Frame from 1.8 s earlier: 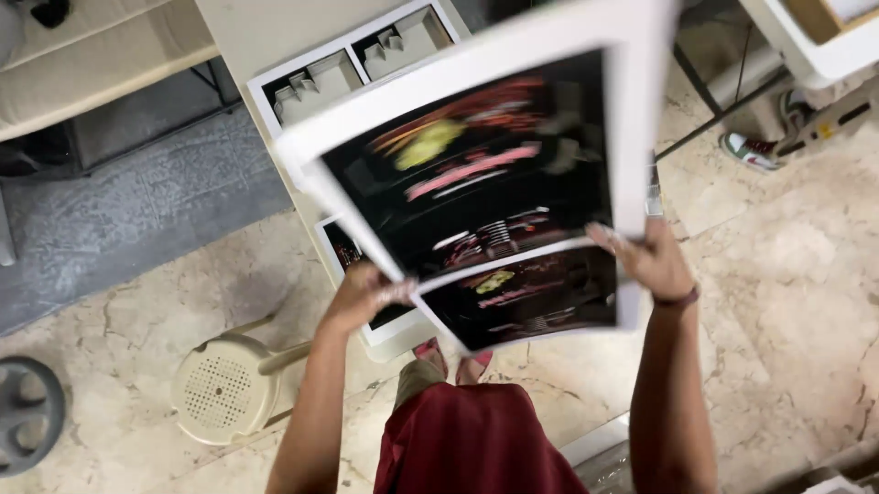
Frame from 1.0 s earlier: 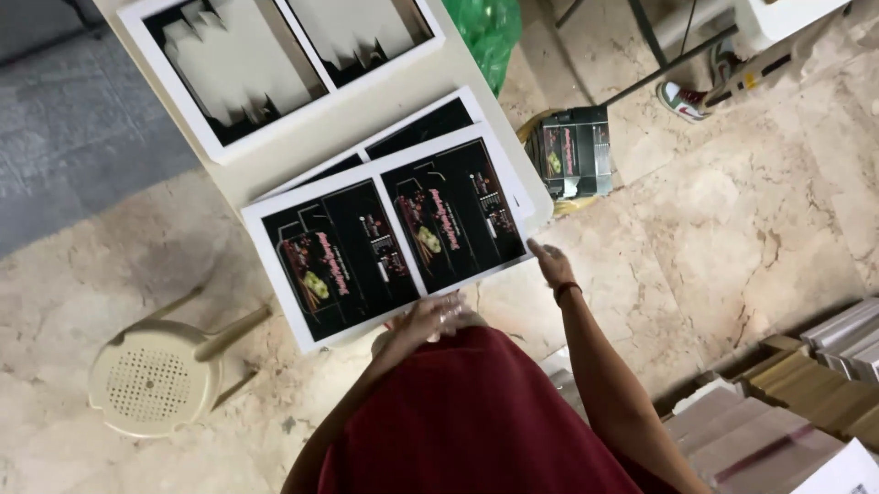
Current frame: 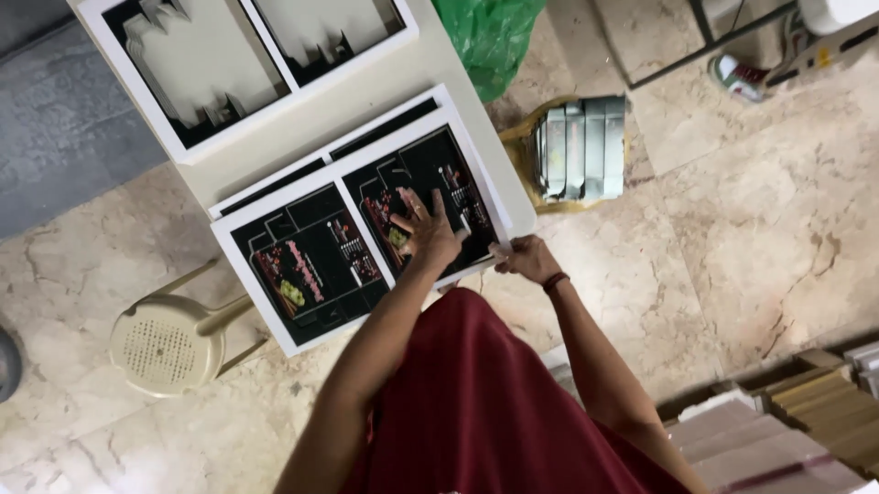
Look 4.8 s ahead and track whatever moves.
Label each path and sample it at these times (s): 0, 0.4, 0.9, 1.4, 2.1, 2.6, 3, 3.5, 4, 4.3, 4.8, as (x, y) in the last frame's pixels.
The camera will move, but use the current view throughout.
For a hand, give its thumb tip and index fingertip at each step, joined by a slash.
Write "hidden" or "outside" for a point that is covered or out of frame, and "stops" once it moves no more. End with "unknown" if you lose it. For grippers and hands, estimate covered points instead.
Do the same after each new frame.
batch of black printed die-cut sheets with white borders: (364, 231) (365, 229) (376, 236) (375, 237) (376, 234) (374, 232) (377, 241) (381, 241) (382, 241) (397, 245) (387, 237)
bunch of flat black box blanks: hidden hidden hidden hidden hidden hidden hidden hidden (448, 216) (449, 214) (527, 223)
left hand: (462, 236)/(434, 195) (434, 270)/(460, 220) (440, 279)/(474, 237) (425, 268)/(470, 246) (427, 256)/(465, 245) (427, 246)/(455, 220) (433, 252)/(455, 222) (456, 279)/(464, 238) (474, 283)/(474, 272) (463, 297)/(455, 288) (468, 291)/(462, 271)
right hand: (490, 248)/(500, 262) (440, 260)/(439, 285) (448, 283)/(455, 301) (441, 263)/(443, 289) (437, 268)/(441, 271) (439, 269)/(440, 282) (444, 271)/(450, 281) (508, 236)/(520, 229) (501, 254)/(492, 256) (478, 241)/(474, 250) (579, 244)/(573, 247)

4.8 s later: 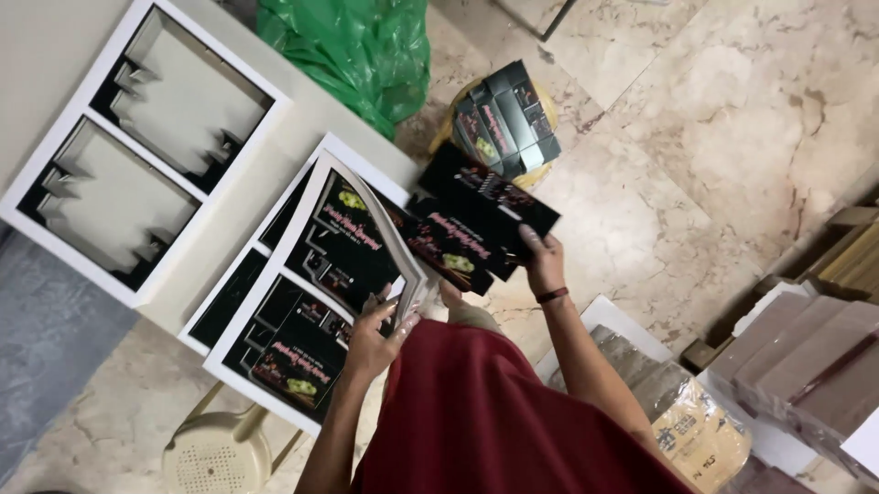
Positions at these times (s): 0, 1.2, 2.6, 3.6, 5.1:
batch of black printed die-cut sheets with white borders: (323, 299) (325, 286) (320, 302) (347, 286) (341, 299)
bunch of flat black box blanks: (474, 220) (508, 114) stops
left hand: (421, 317)/(411, 299) (419, 307)/(403, 271) (355, 346)/(298, 327) (341, 374)/(353, 323) (302, 421)/(277, 418)
right hand: (522, 223)/(519, 227) (546, 179)/(547, 184) (366, 367)/(363, 351) (367, 366)/(379, 389) (439, 219)/(463, 192)

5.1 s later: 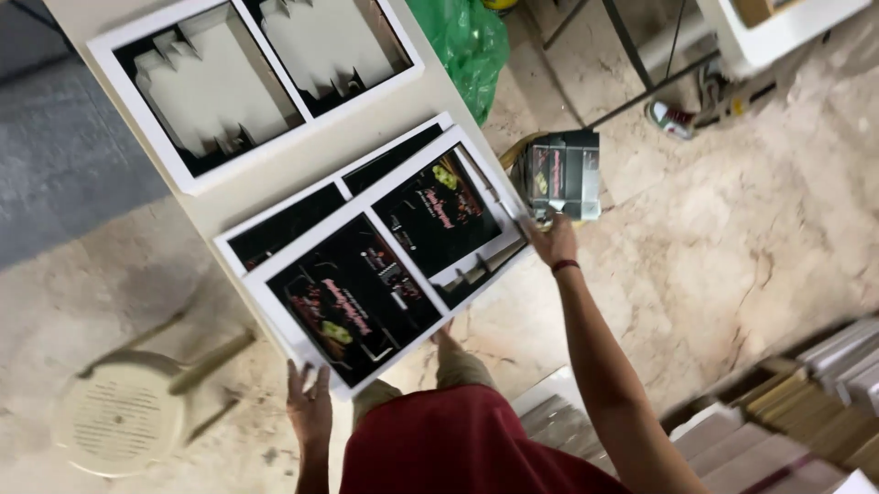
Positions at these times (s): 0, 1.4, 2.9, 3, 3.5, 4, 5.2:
batch of black printed die-cut sheets with white borders: (405, 261) (416, 273) (271, 47) (272, 52) stops
bunch of flat black box blanks: hidden hidden (344, 275) (344, 275) (344, 275) (344, 275) (370, 275)
left hand: (323, 370)/(288, 361) (317, 348)/(284, 339) (246, 180)/(227, 115) (225, 174)/(218, 120) (184, 133)/(116, 100) (206, 202)/(124, 192) (332, 308)/(309, 283)
right hand: (521, 220)/(542, 208) (532, 227)/(541, 209) (391, 99)/(375, 56) (400, 92)/(390, 77) (400, 53)/(426, 27) (413, 103)/(422, 67) (407, 260)/(399, 239)

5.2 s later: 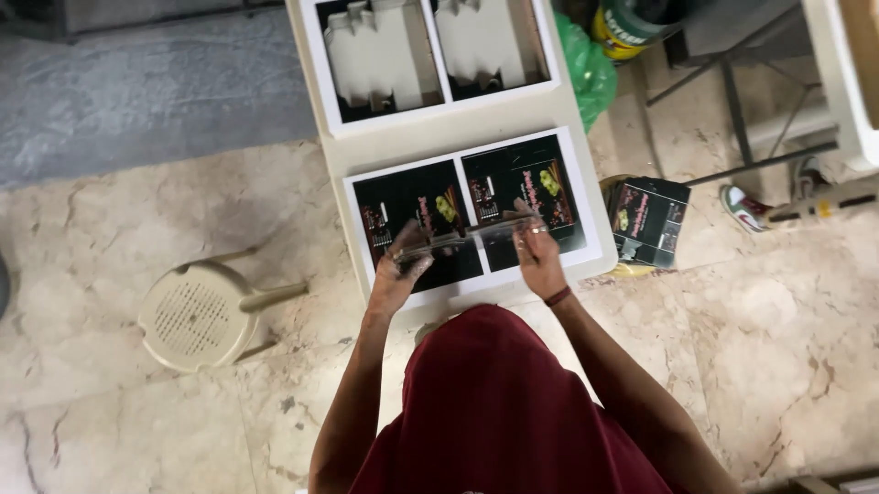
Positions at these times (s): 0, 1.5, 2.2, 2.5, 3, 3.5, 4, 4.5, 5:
bunch of flat black box blanks: (464, 244) (657, 229) (641, 222) (641, 222) (663, 205) (677, 192) (665, 199) stops
left hand: (437, 256)/(424, 228) (683, 208)/(653, 185) (503, 220)/(494, 206) (421, 266)/(399, 248) (401, 282)/(366, 278) (382, 281)/(356, 276) (581, 259)/(580, 232) (642, 211)/(604, 203) (648, 210)/(610, 205)
right hand: (513, 235)/(515, 214) (742, 223)/(755, 227) (632, 260)/(621, 268) (638, 240)/(627, 248) (656, 233)/(656, 238) (583, 232)/(598, 222) (662, 224)/(667, 233) (677, 210)/(678, 218) (671, 196)/(678, 207)

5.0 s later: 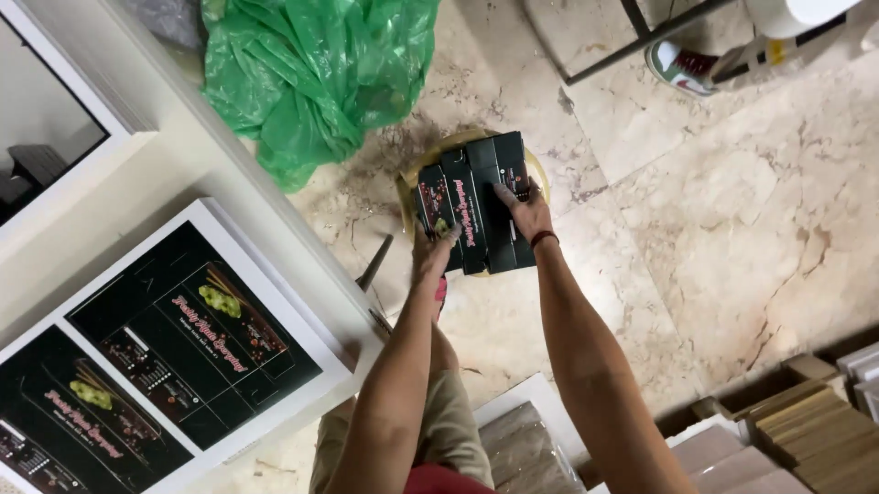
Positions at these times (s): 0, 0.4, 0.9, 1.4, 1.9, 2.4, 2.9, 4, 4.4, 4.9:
bunch of flat black box blanks: (478, 203) (476, 204) (462, 231) stops
left hand: (459, 223)/(420, 216) (463, 222)/(413, 206) (214, 478)/(196, 454) outside/(42, 492) outside/(63, 480) outside/(55, 485) outside/(64, 489) outside outside outside
right hand: (493, 181)/(524, 175) (531, 182)/(564, 177) (402, 343)/(423, 311) (312, 344)/(349, 311) (307, 353)/(337, 312) (302, 366)/(336, 316) (270, 380)/(314, 348) (332, 349)/(345, 332) (331, 345)/(350, 315) (329, 353)/(350, 320)

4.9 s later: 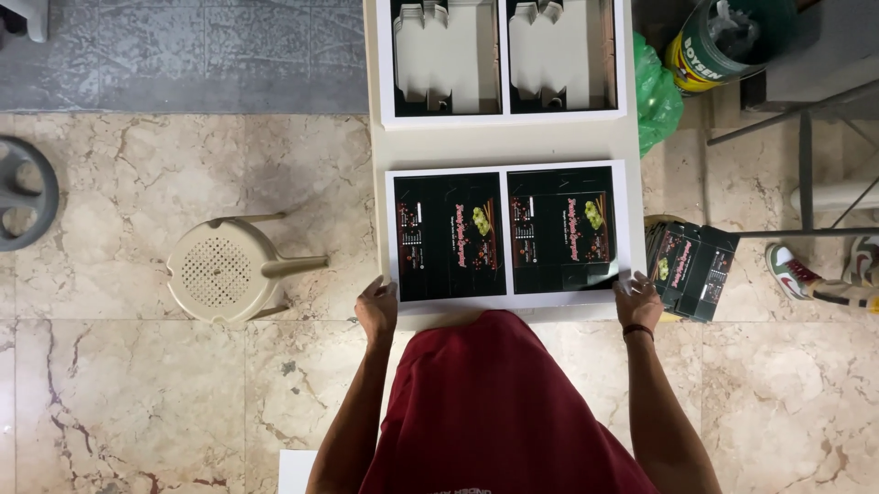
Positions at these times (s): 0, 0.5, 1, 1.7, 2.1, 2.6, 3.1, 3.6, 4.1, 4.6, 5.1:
batch of black printed die-cut sheets with white borders: (505, 235) (505, 235) (505, 235) (505, 235) (506, 236) (492, 233) (497, 243) (500, 257) (481, 261) stops
left hand: (395, 284)/(384, 277) (399, 280)/(384, 276) (393, 278)/(378, 274) (400, 287)/(392, 277) (426, 291)/(422, 288) (405, 319)/(396, 280) (405, 304)/(394, 278) (403, 327)/(396, 308) (490, 293)/(461, 254) (599, 274)/(570, 220) (565, 281)/(568, 227)
right hand: (615, 283)/(635, 273) (615, 283)/(636, 272) (619, 275)/(635, 272) (620, 273)/(632, 274) (637, 301)/(597, 325) (609, 280)/(588, 287) (596, 306)/(586, 308) (621, 318)/(612, 322) (637, 298)/(610, 303) (590, 286)/(604, 300) (583, 283)/(600, 289)

